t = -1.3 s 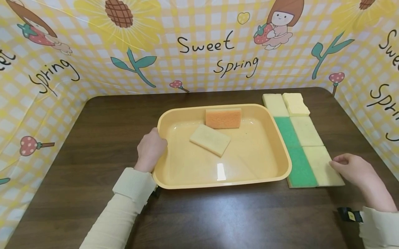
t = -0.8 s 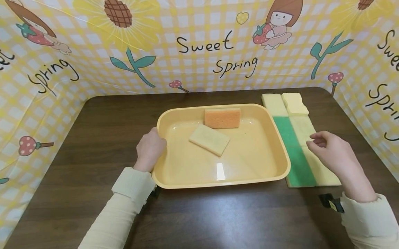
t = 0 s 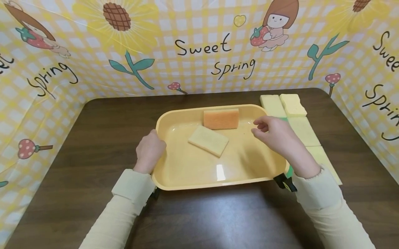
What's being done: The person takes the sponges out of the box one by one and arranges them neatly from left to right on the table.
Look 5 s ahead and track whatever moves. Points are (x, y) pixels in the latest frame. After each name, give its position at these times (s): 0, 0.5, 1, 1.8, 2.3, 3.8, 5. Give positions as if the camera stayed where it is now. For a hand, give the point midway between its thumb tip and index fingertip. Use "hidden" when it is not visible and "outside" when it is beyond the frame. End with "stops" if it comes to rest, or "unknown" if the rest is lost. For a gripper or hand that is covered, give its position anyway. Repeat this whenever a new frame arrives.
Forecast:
pale yellow sponge: (208, 141) (208, 141) (208, 141) (208, 141) (207, 140) (211, 118) (288, 80)
right hand: (246, 127) (231, 124) (225, 137) (220, 141) (220, 143) (222, 118) (295, 88)

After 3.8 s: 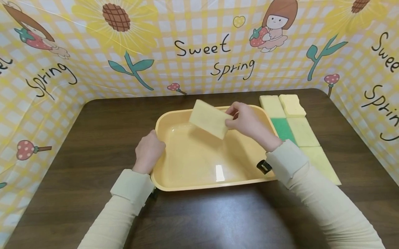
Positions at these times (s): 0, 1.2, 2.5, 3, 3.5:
pale yellow sponge: (210, 119) (288, 81) hidden (318, 104) (320, 106)
right hand: (221, 118) (294, 89) unknown

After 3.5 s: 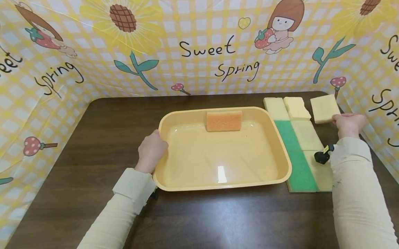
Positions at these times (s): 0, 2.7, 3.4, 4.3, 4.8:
pale yellow sponge: (325, 109) (317, 111) stops

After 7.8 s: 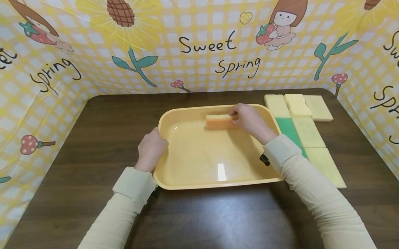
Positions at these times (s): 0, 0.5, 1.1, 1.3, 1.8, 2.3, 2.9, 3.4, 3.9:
orange and yellow sponge: (224, 122) (222, 120) (227, 111) (233, 105) (252, 98) (275, 99) (317, 104) (337, 117) hidden
right hand: (225, 118) (225, 118) (232, 112) (239, 108) (258, 104) (280, 104) (319, 111) (340, 122) unknown

